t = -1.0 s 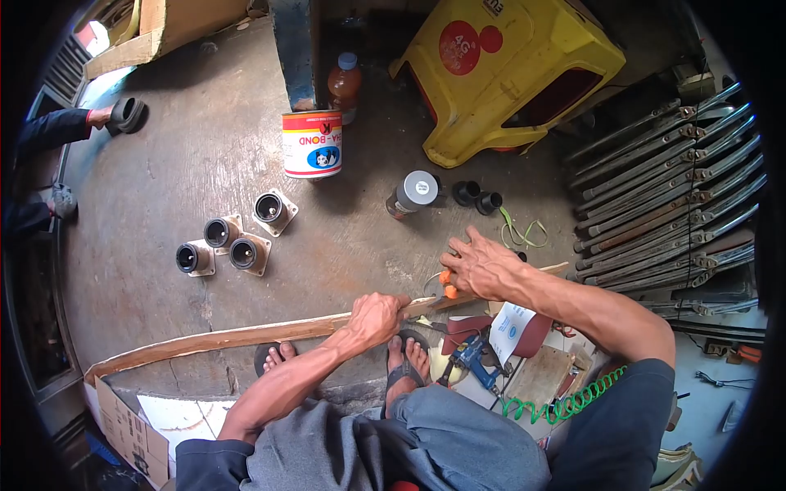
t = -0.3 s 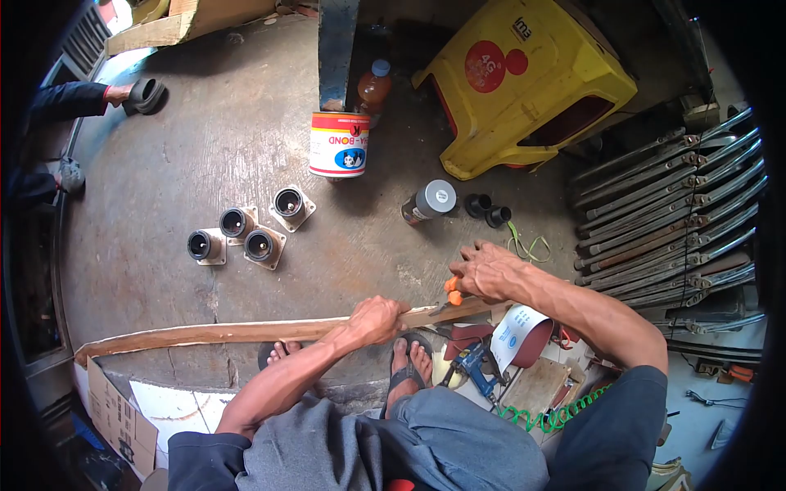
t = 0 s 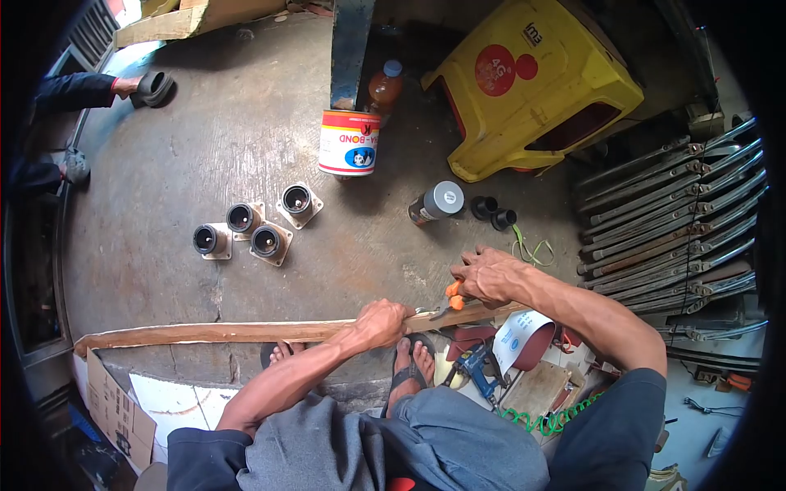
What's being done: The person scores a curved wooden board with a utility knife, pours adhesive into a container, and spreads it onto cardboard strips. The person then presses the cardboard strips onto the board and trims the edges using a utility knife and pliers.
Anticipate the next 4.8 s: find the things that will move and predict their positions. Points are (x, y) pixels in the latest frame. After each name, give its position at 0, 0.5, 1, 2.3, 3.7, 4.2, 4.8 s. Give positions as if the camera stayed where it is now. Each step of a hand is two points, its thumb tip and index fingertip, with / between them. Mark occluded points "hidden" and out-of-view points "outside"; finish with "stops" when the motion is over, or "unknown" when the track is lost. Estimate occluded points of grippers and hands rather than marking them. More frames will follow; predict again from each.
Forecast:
long curved wooden board: (329, 330) (327, 331) (317, 330) (303, 333) (318, 336) (346, 312) (352, 315)
orange-handled pliers: (452, 300) (445, 303) (438, 300) (413, 305) (394, 303) (415, 354) (411, 341)
left hand: (406, 331)/(412, 315) (405, 335)/(410, 316) (395, 335)/(399, 320) (378, 337)/(378, 323) (370, 339)/(362, 320) (381, 303)/(382, 304) (401, 299)/(390, 304)
right hand: (482, 297)/(475, 293) (477, 300)/(468, 296) (468, 296)/(460, 293) (444, 297)/(435, 293) (429, 304)/(416, 295) (425, 377)/(417, 365) (410, 359)/(405, 349)

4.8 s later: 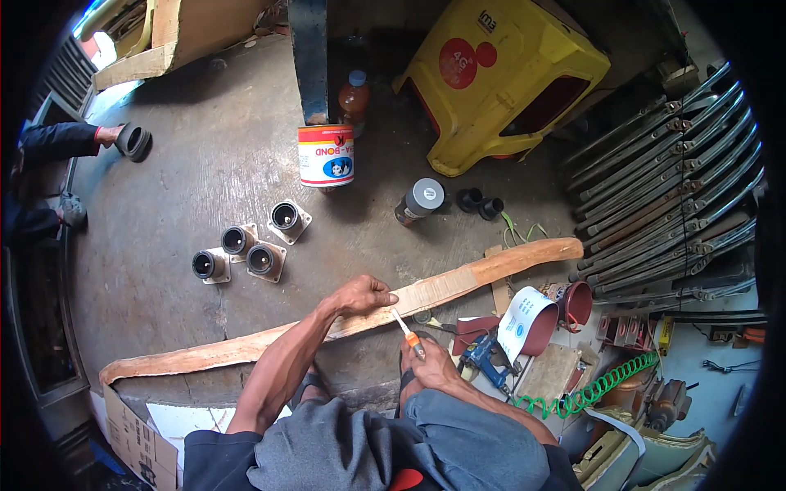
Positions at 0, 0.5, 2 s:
orange-handled pliers: (411, 339) (411, 337) (441, 334)
left hand: (397, 299)/(388, 306) (390, 298)/(379, 308) (384, 319)/(392, 287)
right hand: (413, 357)/(408, 348) (415, 357)/(406, 348) (450, 295)/(460, 290)

